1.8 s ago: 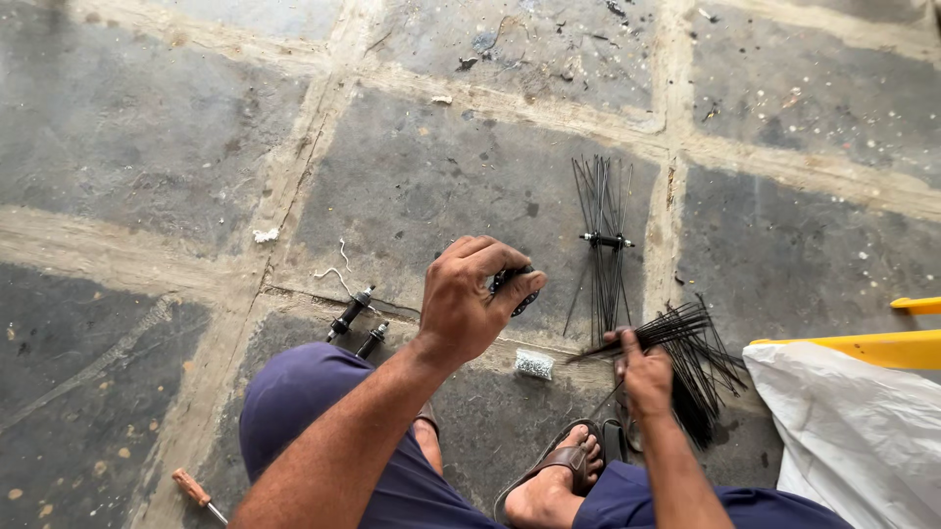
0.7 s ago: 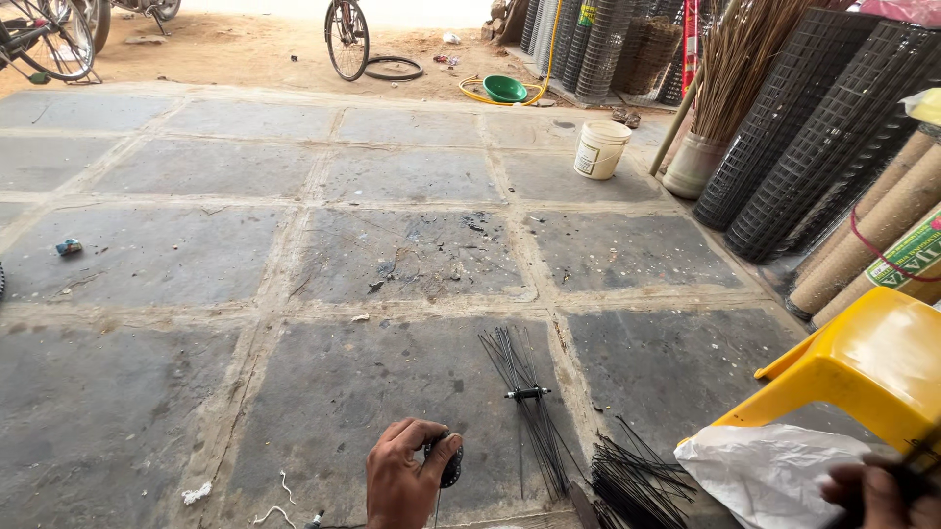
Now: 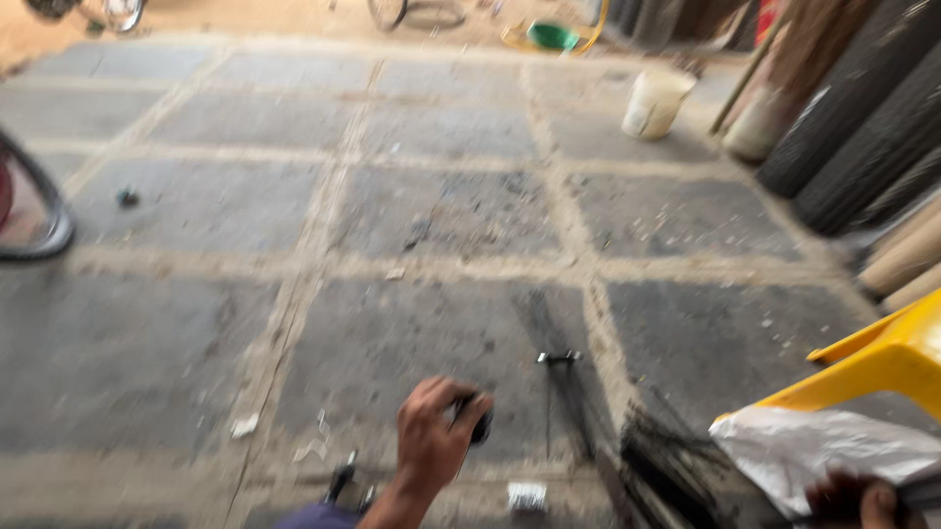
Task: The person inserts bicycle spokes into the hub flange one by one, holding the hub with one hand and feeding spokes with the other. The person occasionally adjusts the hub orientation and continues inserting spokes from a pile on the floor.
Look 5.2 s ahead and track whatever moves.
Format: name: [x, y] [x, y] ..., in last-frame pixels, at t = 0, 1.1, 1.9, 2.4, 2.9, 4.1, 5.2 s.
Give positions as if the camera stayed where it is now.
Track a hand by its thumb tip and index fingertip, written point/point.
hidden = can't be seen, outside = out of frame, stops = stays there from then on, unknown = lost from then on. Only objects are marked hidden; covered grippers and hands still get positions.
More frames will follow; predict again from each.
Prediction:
black bicycle wheel hub: [472, 419] [483, 415] [480, 416] [476, 422] [475, 422] [489, 430] [484, 427]
handful of black spokes: [897, 511] [638, 395] [571, 426] [614, 403] [604, 407] [589, 405] [610, 407]
left hand: [488, 398]/[474, 398] [522, 401]/[496, 410] [519, 402]/[493, 410] [515, 405]/[492, 411] [516, 405]/[492, 411] [503, 400]/[492, 396] [492, 402]/[490, 389]
right hand: [854, 446]/[841, 450] [598, 394]/[584, 389] [537, 426]/[532, 418] [572, 396]/[556, 401] [562, 399]/[548, 407] [557, 391]/[541, 395] [575, 392]/[558, 391]

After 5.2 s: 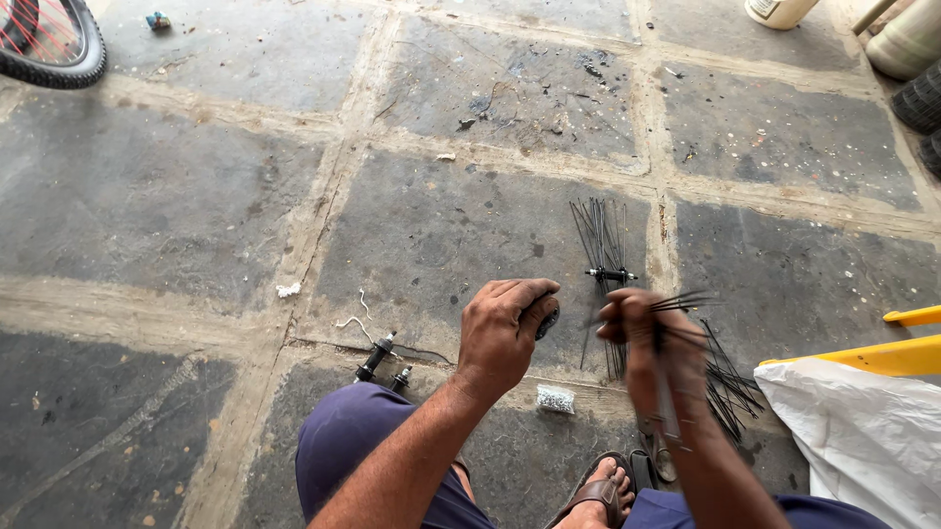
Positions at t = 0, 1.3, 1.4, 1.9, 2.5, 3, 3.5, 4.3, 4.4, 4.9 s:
black bicycle wheel hub: [543, 319] [554, 323] [552, 323] [559, 329] [568, 337] [564, 331] [564, 316] [560, 321] stops
handful of black spokes: [659, 320] [690, 277] [685, 277] [625, 270] [598, 304] [595, 311] [577, 331] [670, 289] [664, 288] [678, 277]
left hand: [555, 299]/[552, 288] [563, 304]/[562, 292] [562, 303]/[561, 291] [568, 312]/[571, 300] [575, 316]/[579, 306] [570, 311]/[574, 305] [573, 310]/[576, 297] [566, 301]/[571, 293] stops
right hand: [630, 303]/[612, 300] [655, 250]/[619, 264] [649, 253]/[616, 265] [590, 272]/[587, 279] [589, 297]/[591, 299] [583, 300]/[582, 302] [594, 321]/[596, 318] [637, 274]/[625, 270] [630, 275]/[621, 272] [644, 267]/[629, 270]

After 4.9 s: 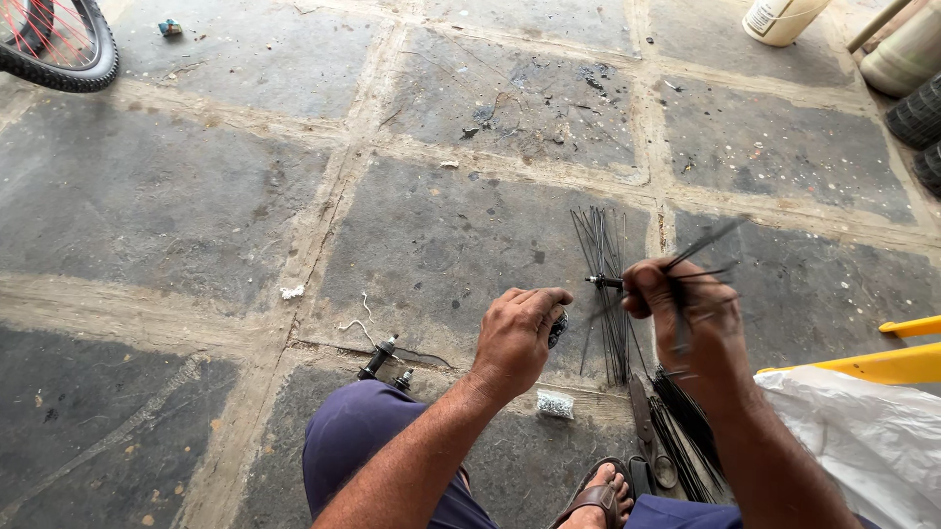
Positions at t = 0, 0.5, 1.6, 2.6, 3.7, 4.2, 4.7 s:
handful of black spokes: [678, 287] [697, 280] [633, 311] [629, 299] [657, 300] [604, 316] [663, 331]
left hand: [562, 307]/[567, 300] [563, 311]/[568, 301] [560, 310]/[565, 303] [555, 315]/[563, 307] stops
right hand: [644, 277]/[629, 279] [662, 263]/[648, 271] [598, 281]/[591, 277] [593, 284]/[584, 301] [619, 285]/[608, 286] [571, 310]/[567, 301] [626, 308]/[613, 302]

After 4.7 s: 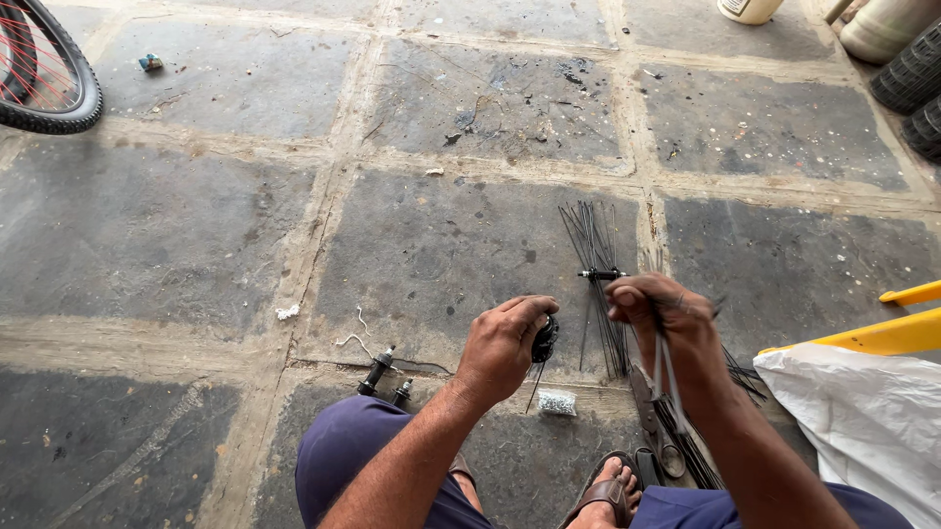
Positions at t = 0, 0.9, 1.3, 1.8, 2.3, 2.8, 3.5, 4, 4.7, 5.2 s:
black bicycle wheel hub: [544, 338] [539, 344] [542, 341] [544, 341] [553, 322] [580, 323] [581, 323] [612, 289] [500, 353] [510, 393]
handful of black spokes: [659, 320] [689, 300] [662, 290] [602, 323] [602, 357] [600, 348] [670, 283] [681, 283] [728, 381] [699, 405]
left hand: [545, 314]/[554, 305] [565, 328]/[540, 329] [572, 328]/[543, 328] [573, 329]/[544, 324] [584, 311]/[555, 310] [626, 326]/[593, 318] [554, 266]/[623, 319] [572, 329]/[540, 330] [457, 306]/[436, 323] [491, 353]/[438, 339]
right hand: [620, 300]/[608, 296] [651, 302]/[638, 293] [626, 285]/[615, 291] [575, 309]/[591, 325] [558, 365]/[572, 341] [571, 333]/[583, 337] [646, 261]/[646, 256] [637, 317]/[650, 284] [691, 370]/[667, 363] [668, 381]/[642, 371]

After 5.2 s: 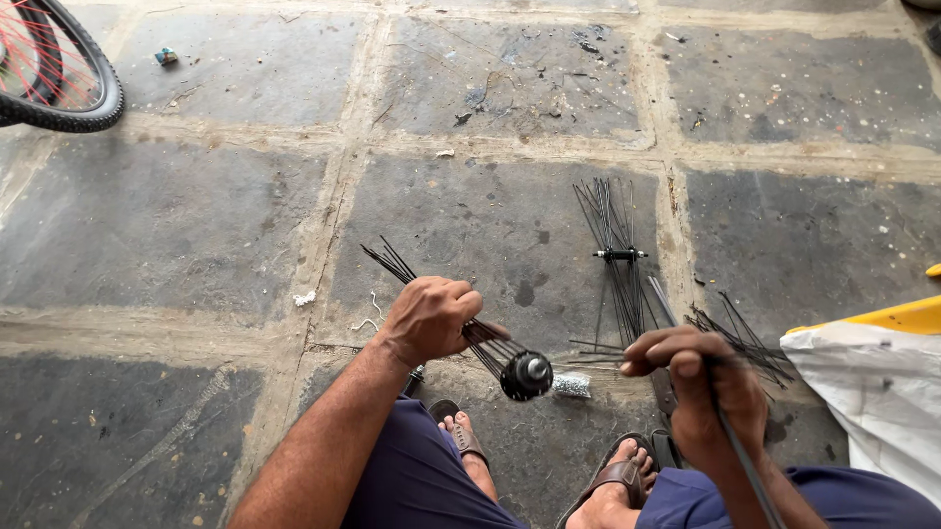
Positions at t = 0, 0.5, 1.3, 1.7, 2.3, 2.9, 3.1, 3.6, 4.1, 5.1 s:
black bicycle wheel hub: [526, 375] [521, 395] [510, 393] [513, 392] [532, 376] [539, 369] [541, 367] [542, 358] [544, 344] [543, 336]
handful of black spokes: [712, 385] [631, 401] [597, 396] [598, 387] [718, 378] [677, 376] [669, 372] [701, 309] [694, 295] [725, 277]
left hand: [507, 336]/[455, 323] [504, 350]/[459, 331] [495, 352]/[448, 327] [498, 350]/[451, 328] [513, 336]/[463, 319] [515, 328]/[470, 312] [518, 325]/[471, 310] [518, 316]/[472, 306] [518, 303]/[477, 293] [510, 295]/[475, 290]
right hand: [681, 363]/[655, 353] [580, 379]/[580, 384] [549, 362]/[547, 368] [555, 358]/[547, 367] [670, 338]/[641, 336] [618, 338]/[604, 341] [608, 334]/[593, 335] [655, 294]/[626, 300] [686, 300]/[676, 294] [681, 292]/[662, 284]

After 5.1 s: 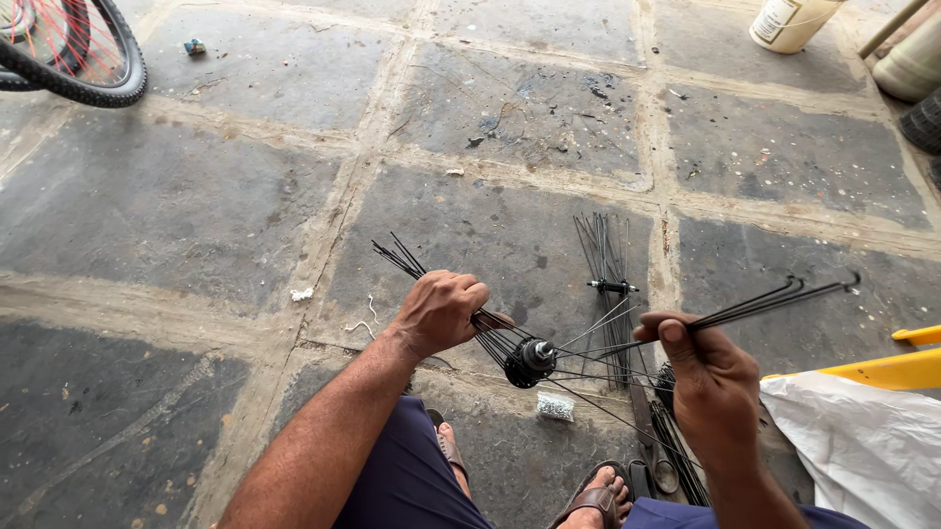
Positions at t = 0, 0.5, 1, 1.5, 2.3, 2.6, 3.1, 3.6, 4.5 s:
black bicycle wheel hub: [531, 361] [533, 362] [535, 363] [535, 360] [541, 357] [541, 356] [541, 358] [542, 358] [518, 344]
handful of black spokes: [713, 319] [716, 342] [682, 314] [651, 345] [648, 345] [709, 343] [695, 357] [685, 347] hidden
left hand: [502, 317]/[469, 308] [507, 321]/[471, 308] [503, 317]/[475, 307] [504, 314]/[475, 306] [508, 312]/[477, 304] [508, 312]/[477, 306] [509, 318]/[478, 307] [508, 312]/[477, 306] [479, 300]/[436, 308]
right hand: [670, 329]/[653, 320] [671, 343]/[639, 343] [627, 322]/[613, 334] [611, 344]/[594, 350] [605, 346]/[588, 351] [671, 335]/[644, 316] [626, 354]/[607, 339] [631, 348]/[615, 345] [773, 311]/[763, 309]

